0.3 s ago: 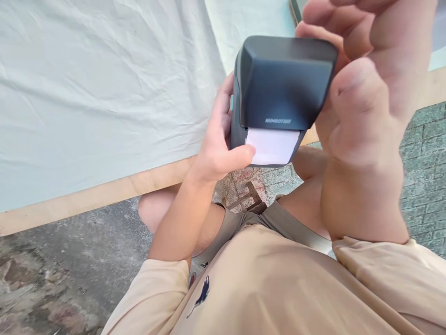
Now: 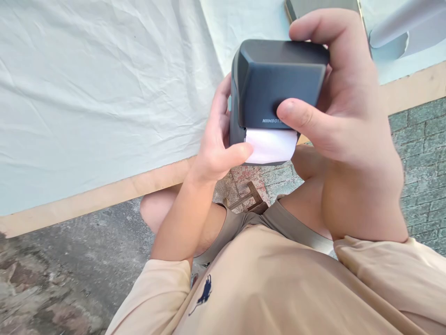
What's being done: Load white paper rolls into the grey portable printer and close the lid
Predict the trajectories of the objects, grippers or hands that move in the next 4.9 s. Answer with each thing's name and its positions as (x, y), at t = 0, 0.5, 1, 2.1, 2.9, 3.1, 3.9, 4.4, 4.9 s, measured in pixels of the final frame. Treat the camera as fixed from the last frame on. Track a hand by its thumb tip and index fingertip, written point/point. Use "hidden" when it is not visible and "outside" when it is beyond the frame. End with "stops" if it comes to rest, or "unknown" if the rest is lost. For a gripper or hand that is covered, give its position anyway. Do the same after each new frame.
grey portable printer: (275, 100) (268, 94) (279, 103) (234, 82) (210, 72) (210, 74) (244, 76) (257, 94) (254, 93)
short white paper roll with wide black core: (270, 145) (262, 139) (282, 107) (373, 32) (296, 64) stops
long white paper roll with narrow core: (408, 23) (408, 23) (408, 23) (408, 23) (408, 23) (408, 23) (383, 7) (279, 58) (254, 71)
left hand: (252, 132)/(247, 80) (222, 91)/(248, 95) (248, 92)/(264, 93) (184, 75)/(219, 69) (148, 66)/(180, 30) (154, 64)/(183, 31) (194, 57)/(233, 71) (235, 66)/(240, 81) (227, 73)/(240, 83)

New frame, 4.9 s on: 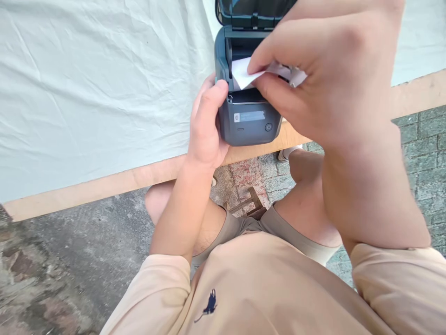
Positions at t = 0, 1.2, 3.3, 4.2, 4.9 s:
grey portable printer: (248, 91) (256, 87) (263, 88) (247, 72) (244, 72)
short white paper roll with wide black core: (295, 76) (295, 76) (295, 76) (295, 76) (361, 46)
long white paper roll with narrow core: (249, 73) (255, 91) hidden outside outside
left hand: (223, 73)/(235, 82) (248, 115)/(244, 77) (225, 63)/(246, 67) (199, 41)/(239, 41) (203, 42)/(240, 50)

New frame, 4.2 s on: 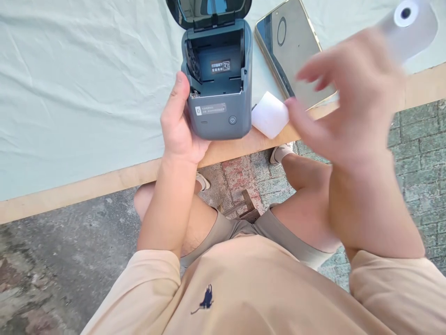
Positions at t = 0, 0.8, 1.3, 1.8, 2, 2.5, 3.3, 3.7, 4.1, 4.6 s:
grey portable printer: (217, 82) (214, 82) (221, 86) (225, 88) (225, 89) (226, 91) (228, 96) stops
short white paper roll with wide black core: (270, 114) (303, 61) (310, 33) (310, 25) (317, 30) (271, 55) (235, 75) (237, 74) (234, 81) (234, 76)
left hand: (168, 56)/(209, 55) (171, 57)/(209, 63) (183, 64)/(215, 68) (187, 61)/(213, 73) (187, 61)/(213, 79) (193, 67)/(213, 74) (202, 73)/(212, 80) (203, 72)/(213, 80) (206, 71)/(214, 79) (208, 75)/(216, 80)
right hand: (285, 105)/(289, 87) (288, 76)/(305, 29) (278, 25)/(299, 2) outside unknown

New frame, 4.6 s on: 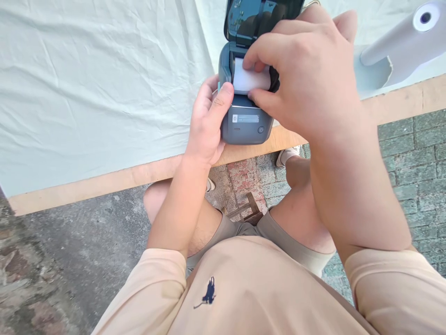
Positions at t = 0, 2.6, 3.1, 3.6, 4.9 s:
grey portable printer: (248, 96) (246, 94) (252, 96) (240, 87) (239, 86)
short white paper roll with wide black core: (252, 77) (247, 86) (265, 79) (312, 31) (288, 78)
left hand: (230, 75)/(234, 81) (226, 84)/(236, 80) (235, 88)/(242, 75) (215, 75)/(230, 76) (209, 69)/(232, 76)
right hand: (261, 87)/(249, 79) (283, 42)/(267, 40) (270, 99)/(255, 69) (312, 54)/(315, 32) (382, 31)/outside

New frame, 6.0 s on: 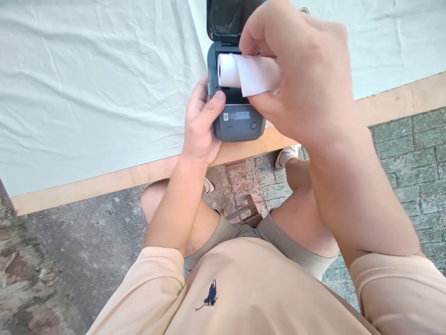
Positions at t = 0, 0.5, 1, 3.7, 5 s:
long white paper roll with narrow core: (247, 73) (243, 79) (247, 85) (253, 90) (396, 24)
left hand: (225, 87)/(226, 73) (230, 97)/(227, 81) (235, 95)/(233, 81) (230, 93)/(231, 79) (226, 81)/(230, 78)
right hand: (258, 78)/(237, 55) (253, 72)/(240, 69) (258, 88)/(242, 81) (320, 18)/(275, 23) (359, 63)/(392, 4)

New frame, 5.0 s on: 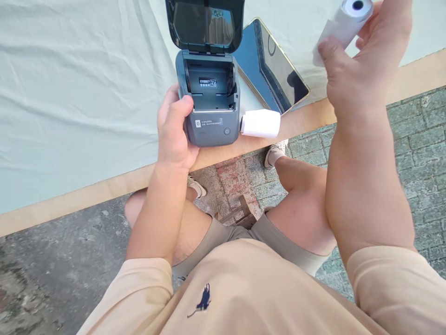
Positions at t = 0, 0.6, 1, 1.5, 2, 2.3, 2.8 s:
short white paper roll with wide black core: (261, 124) (256, 126) (290, 68) (280, 51) (295, 48) (296, 42) (277, 55)
right hand: (320, 65)/(338, 11) (251, 130)/(249, 121) (279, 92)/(290, 28) (258, 72)/(279, 12) (278, 44)/(283, 29) (289, 46)/(292, 38) (265, 61)/(284, 19)

